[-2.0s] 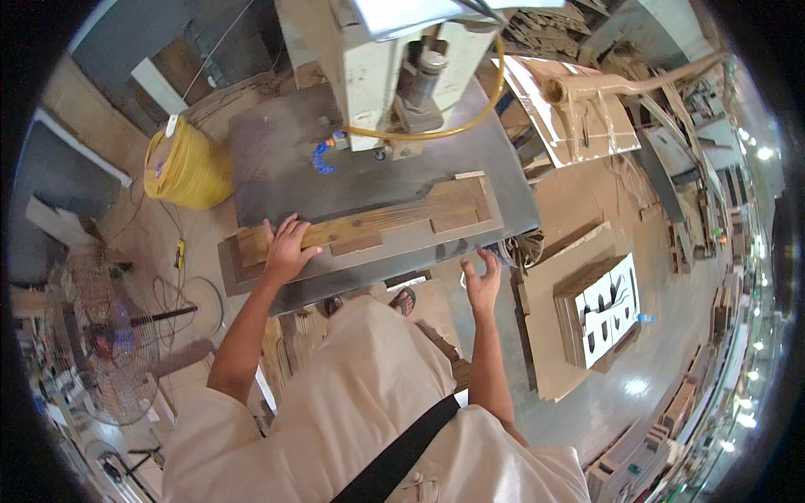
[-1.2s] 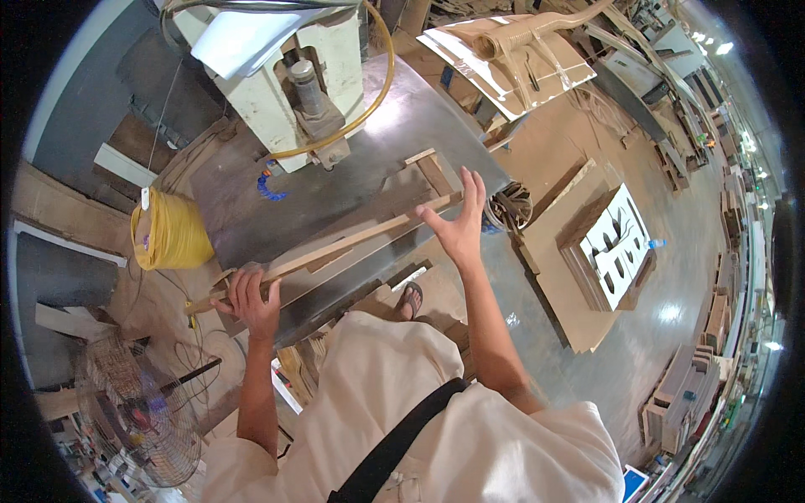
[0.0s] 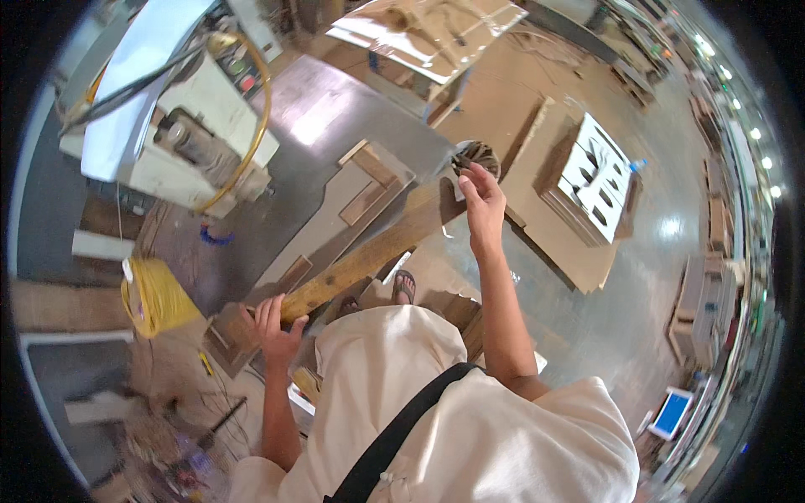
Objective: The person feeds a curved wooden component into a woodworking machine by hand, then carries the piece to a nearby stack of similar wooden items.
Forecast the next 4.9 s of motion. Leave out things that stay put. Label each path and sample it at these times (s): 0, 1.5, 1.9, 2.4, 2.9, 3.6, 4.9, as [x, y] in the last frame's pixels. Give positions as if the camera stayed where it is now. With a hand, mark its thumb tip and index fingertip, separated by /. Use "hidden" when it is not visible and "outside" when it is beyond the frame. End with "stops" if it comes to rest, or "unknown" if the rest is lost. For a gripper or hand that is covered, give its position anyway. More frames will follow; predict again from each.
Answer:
curved shaped wooden piece: [365, 259] [479, 447] [473, 479] [472, 490] [472, 485] [473, 485] [483, 484]
left hand: [306, 316]/[282, 295] [425, 414]/[425, 402] [406, 386]/[407, 377] [333, 328]/[322, 323] [375, 354]/[370, 349] [367, 363]/[361, 358] [317, 377]/[311, 372]
right hand: [464, 177]/[469, 163] [468, 409]/[467, 414] [470, 469]/[473, 480] [462, 484]/[466, 490] [433, 465]/[436, 483] [426, 467]/[429, 486] [433, 403]/[452, 409]

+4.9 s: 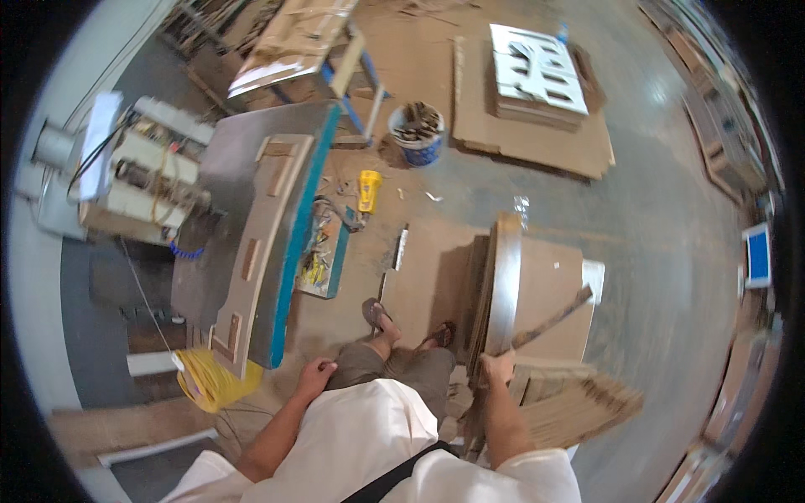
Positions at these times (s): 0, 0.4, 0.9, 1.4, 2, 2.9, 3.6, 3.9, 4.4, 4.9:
straight glossy wooden plank: [504, 296] [512, 294] [444, 224] [323, 238] [267, 267] [253, 267] [265, 275] [278, 257] [273, 258] [278, 266]
template jig board with wooden stop blocks: [255, 251] [255, 251] [249, 265] [251, 287] [276, 276] [276, 276] [276, 276] [274, 270] [273, 273] [274, 280]
left hand: [335, 366]/[331, 364] [298, 299]/[292, 292] [283, 271]/[260, 260] [280, 304]/[270, 295] [231, 337]/[220, 342] [234, 351]/[227, 353] [238, 335]/[225, 349] [245, 331]/[228, 340] [242, 331]/[223, 338] [246, 345]/[229, 350]
right hand: [482, 355]/[509, 354] [504, 342]/[515, 351] [483, 292]/[490, 306] [359, 204]/[377, 194] [269, 204]/[278, 188] [263, 223]/[261, 203] [269, 206]/[268, 187] [290, 186]/[290, 155] [290, 188]/[298, 154] [298, 194]/[301, 163]

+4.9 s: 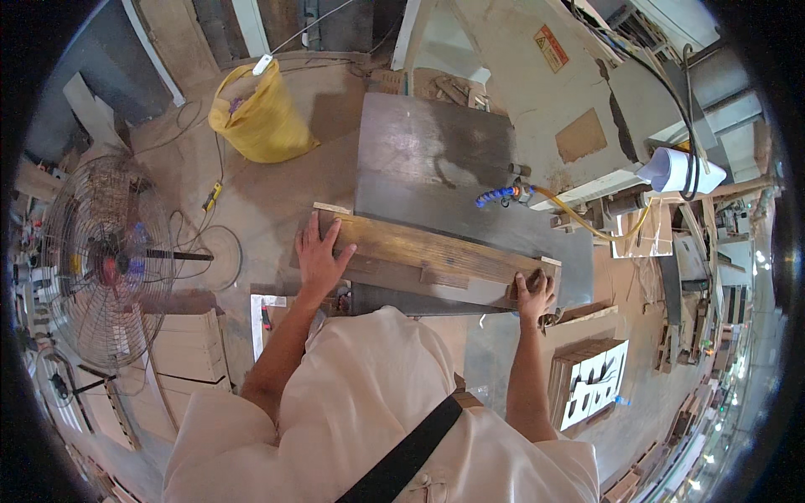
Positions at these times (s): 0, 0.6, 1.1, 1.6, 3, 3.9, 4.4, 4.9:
straight glossy wooden plank: [440, 253] [415, 253] [419, 247] [421, 243] [421, 224] [424, 214] [432, 212] [435, 209]
template jig board with wooden stop blocks: [438, 275] [410, 274] [414, 267] [415, 263] [417, 244] [419, 235] [426, 232] [428, 230]
left hand: [351, 247]/[336, 219] [311, 285]/[301, 238] [317, 281]/[301, 231] [314, 278]/[301, 229] [310, 266]/[300, 218] [315, 255]/[302, 209] [321, 251]/[312, 206] [328, 249]/[314, 204]
right hand: [517, 275]/[542, 269] [476, 282]/[512, 263] [479, 274]/[513, 255] [481, 268]/[514, 251] [480, 250]/[510, 230] [481, 234]/[512, 215] [487, 234]/[518, 219] [488, 234]/[516, 224]

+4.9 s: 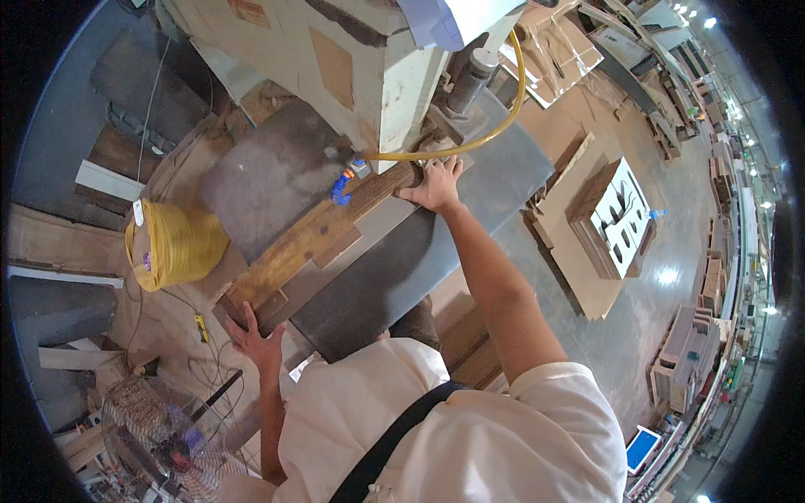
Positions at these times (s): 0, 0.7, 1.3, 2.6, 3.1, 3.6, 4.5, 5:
straight glossy wooden plank: [332, 220] [330, 219] [331, 214] [337, 202] [340, 203] [343, 201] stops
template jig board with wooden stop blocks: [342, 241] [341, 239] [342, 232] [348, 221] [351, 222] [353, 220] stops
left hand: [284, 324]/[244, 303] [287, 319]/[246, 298] [287, 315]/[247, 292] [294, 296]/[251, 277] unknown
right hand: [398, 196]/[419, 161] [402, 191]/[420, 150] [401, 188]/[420, 145] [417, 177]/[420, 158] [415, 175]/[430, 143] [420, 175]/[433, 139] [431, 169]/[434, 143] [428, 162]/[435, 129]

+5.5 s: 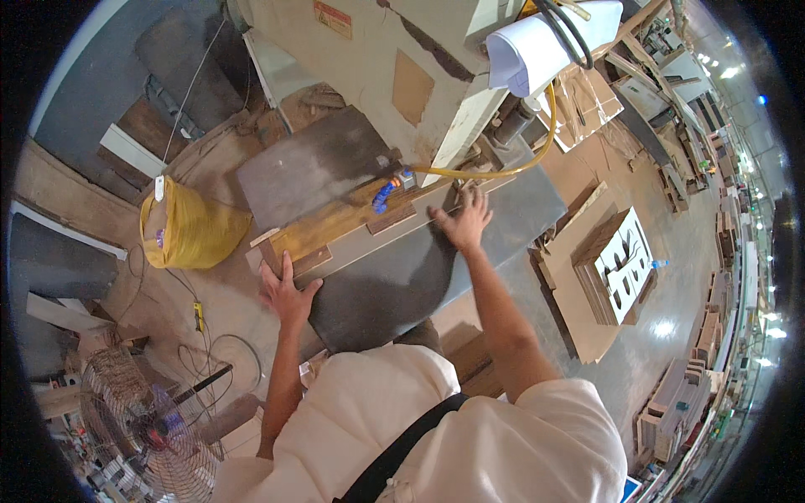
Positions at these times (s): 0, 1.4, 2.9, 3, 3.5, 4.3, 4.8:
straight glossy wooden plank: [381, 202] [388, 200] [391, 196] [392, 196] [395, 193] [403, 189] [407, 188]
template jig board with wooden stop blocks: [389, 220] [397, 219] [399, 216] [399, 216] [402, 213] [409, 208] [413, 206]
left hand: [320, 284]/[284, 253] [317, 282]/[288, 258] [325, 276]/[294, 255] [325, 276]/[295, 255] [329, 274]/[299, 251] [334, 272]/[304, 248] [339, 269]/[309, 246]
right hand: [432, 212]/[461, 187] [371, 231]/[394, 201] [377, 229]/[398, 200] [379, 228]/[399, 199] [382, 226]/[403, 197] [388, 221]/[409, 196] [394, 219]/[415, 194]

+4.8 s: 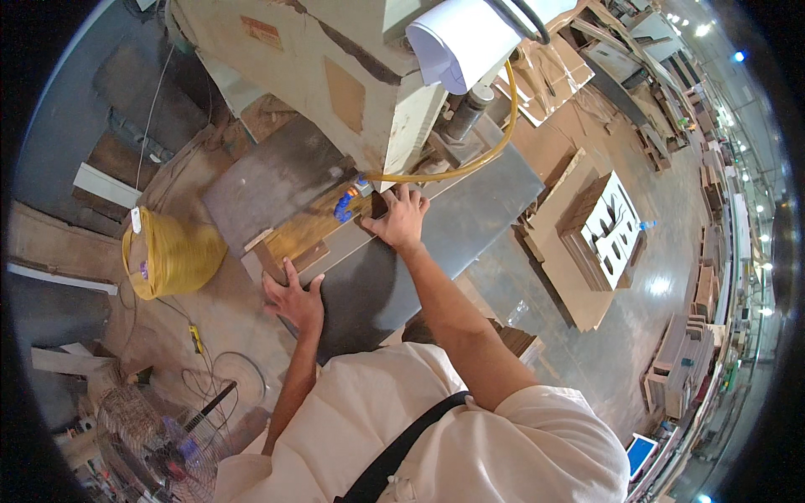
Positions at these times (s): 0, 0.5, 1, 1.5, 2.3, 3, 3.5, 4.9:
straight glossy wooden plank: [375, 186] [378, 184] [381, 182] [384, 181] [390, 179] [393, 180] [394, 177] [400, 170]
template jig board with wooden stop blocks: [384, 204] [386, 202] [391, 200] [394, 198] [399, 196] [402, 196] [404, 194] [409, 187]
right hand: [366, 220]/[384, 192] [369, 219]/[387, 190] [373, 215]/[389, 184] [377, 213]/[393, 185] [383, 209]/[400, 183] [388, 206]/[404, 177] [393, 206]/[408, 173] [400, 198]/[421, 174]

